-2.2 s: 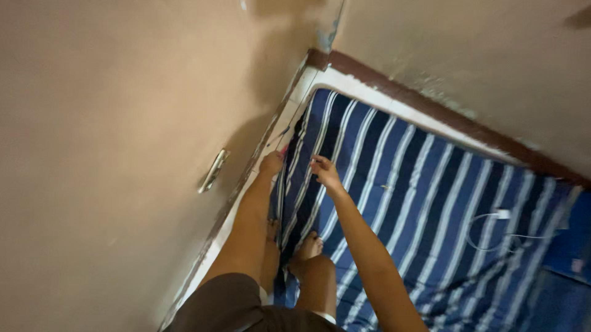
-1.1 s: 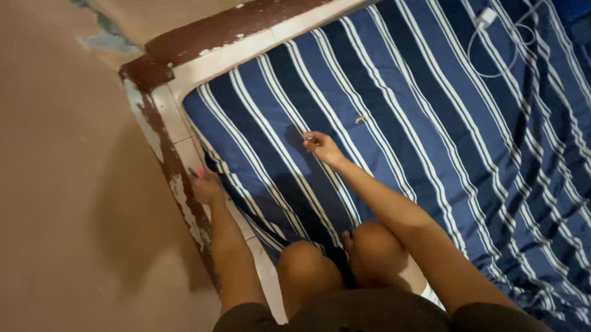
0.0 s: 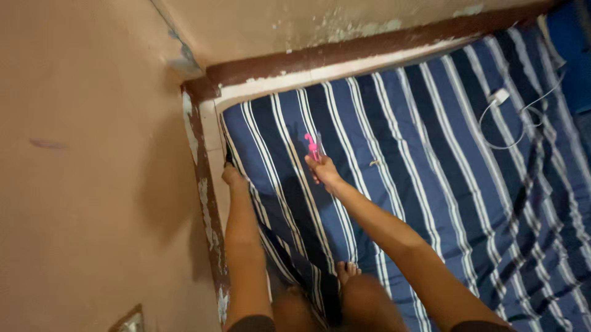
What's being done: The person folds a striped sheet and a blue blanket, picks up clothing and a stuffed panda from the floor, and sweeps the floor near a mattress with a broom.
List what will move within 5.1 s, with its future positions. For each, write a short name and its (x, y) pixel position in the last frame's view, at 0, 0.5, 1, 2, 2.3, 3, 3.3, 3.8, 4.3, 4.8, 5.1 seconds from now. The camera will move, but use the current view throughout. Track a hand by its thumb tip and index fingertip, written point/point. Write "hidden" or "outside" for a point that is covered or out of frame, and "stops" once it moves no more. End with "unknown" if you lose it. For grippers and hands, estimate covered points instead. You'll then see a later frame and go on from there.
navy striped bed sheet: (411, 175) (479, 197) outside outside outside outside outside outside outside outside outside
pink and blue pens: (313, 148) (380, 137) (303, 182) hidden hidden outside outside outside outside hidden hidden
left hand: (241, 151)/(237, 156) (264, 129)/(266, 125) (483, 270)/(486, 255) outside outside outside outside outside outside outside outside
right hand: (306, 157)/(310, 162) (358, 145)/(365, 162) (328, 203)/(340, 188) unknown

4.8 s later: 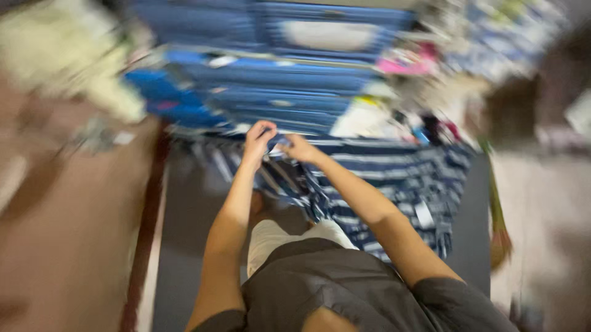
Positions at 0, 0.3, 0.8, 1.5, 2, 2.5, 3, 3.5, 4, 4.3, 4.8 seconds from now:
navy striped bed sheet: (379, 180) (290, 179) (223, 161) (217, 154) (220, 156) (264, 180) (325, 223) (326, 244) (405, 285) (442, 319) outside
left hand: (274, 133)/(274, 129) (189, 129)/(191, 128) (131, 142)/(133, 143) (127, 130)/(130, 133) (142, 132)/(144, 133) (209, 138)/(210, 136) (265, 180)/(269, 172) (320, 251)/(309, 197) (385, 248)/(389, 249) outside (496, 273)/(492, 269)
right hand: (277, 148)/(278, 135) (203, 135)/(203, 131) (167, 119)/(165, 120) (173, 120)/(173, 118) (182, 117)/(178, 119) (223, 113)/(222, 128) (257, 189)/(263, 164) (340, 196)/(356, 171) outside/(466, 320) outside outside

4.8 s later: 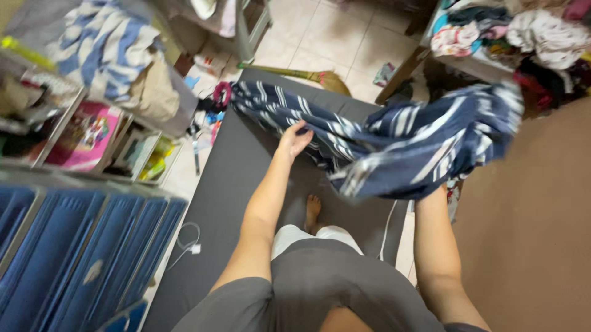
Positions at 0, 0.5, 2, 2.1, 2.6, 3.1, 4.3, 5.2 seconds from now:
navy striped bed sheet: (397, 143) (418, 107) (206, 4) outside outside outside hidden hidden
left hand: (304, 123)/(306, 122) (349, 145)/(361, 123) (173, 12)/outside outside outside outside (258, 49)/(268, 33) (402, 170)/(408, 167)
right hand: (425, 128)/(424, 113) (431, 97)/(426, 87) (226, 2)/(216, 2) (202, 16)/(193, 18) outside outside (286, 53)/(284, 52) (451, 201)/(448, 200)

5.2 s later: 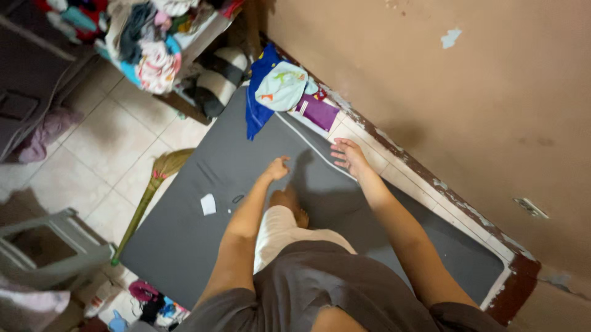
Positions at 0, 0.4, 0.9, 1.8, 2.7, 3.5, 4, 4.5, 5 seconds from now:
blue cartoon-print blanket: (259, 92) (259, 92) (259, 92) (270, 87) (252, 96) (210, 189) (237, 277) (246, 303) outside
pale mint printed cloth: (282, 86) (282, 86) (282, 86) (303, 113) (315, 105) (315, 105) (315, 105) (315, 105) hidden
left hand: (292, 169)/(291, 158) (288, 132)/(285, 127) (281, 97)/(274, 94) (269, 110)/(265, 114) (231, 52)/(238, 49) (152, 265)/(132, 267) (217, 305)/(213, 301) outside outside
right hand: (338, 144)/(335, 141) (344, 110)/(339, 104) (316, 91)/(315, 89) (307, 96)/(310, 93) (268, 100)/(257, 72) (200, 169)/(193, 167) (227, 287)/(204, 278) (217, 314)/(207, 311) outside

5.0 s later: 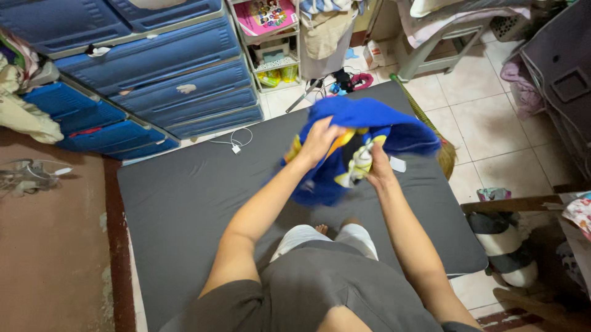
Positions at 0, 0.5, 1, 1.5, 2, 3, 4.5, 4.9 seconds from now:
blue cartoon-print blanket: (351, 148) (344, 116) (311, 147) (322, 139) (328, 132) (158, 68) outside outside
left hand: (342, 128)/(348, 123) (302, 65)/(322, 59) (249, 111)/(246, 94) (231, 118)/(250, 115) (251, 129)/(241, 124) (101, 88)/(74, 75) outside (276, 90)/(282, 85)
right hand: (360, 140)/(363, 126) (321, 140)/(309, 127) (372, 131)/(356, 126) (388, 112)/(381, 105) (396, 90)/(412, 78) (197, 42)/outside outside (309, 99)/(310, 97)

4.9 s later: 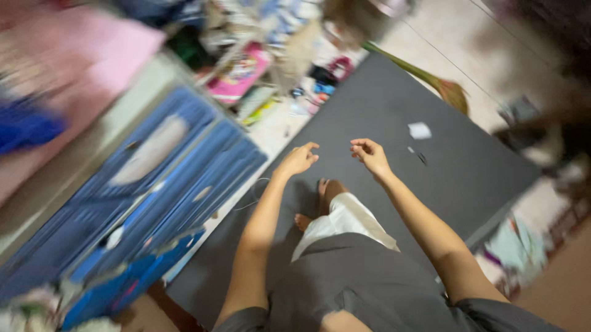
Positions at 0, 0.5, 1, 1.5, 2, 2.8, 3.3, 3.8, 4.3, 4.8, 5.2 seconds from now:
left hand: (316, 157)/(316, 146) (405, 130)/(406, 123) (439, 135)/(439, 132) (422, 144)/(419, 143) (404, 153)/(406, 153) (414, 135)/(415, 134) (352, 79)/(347, 77) (417, 113)/(420, 109) (523, 184)/(527, 184) (557, 237)/(558, 236) (519, 230)/(523, 227)
right hand: (355, 147)/(352, 143) (457, 145)/(452, 142) (497, 152)/(498, 150) (455, 162)/(456, 160) (410, 166)/(417, 159) (420, 151)/(420, 152) (381, 107)/(377, 104) (440, 118)/(437, 118) (556, 210)/(549, 206) (578, 284)/(574, 281) (521, 263)/(514, 262)

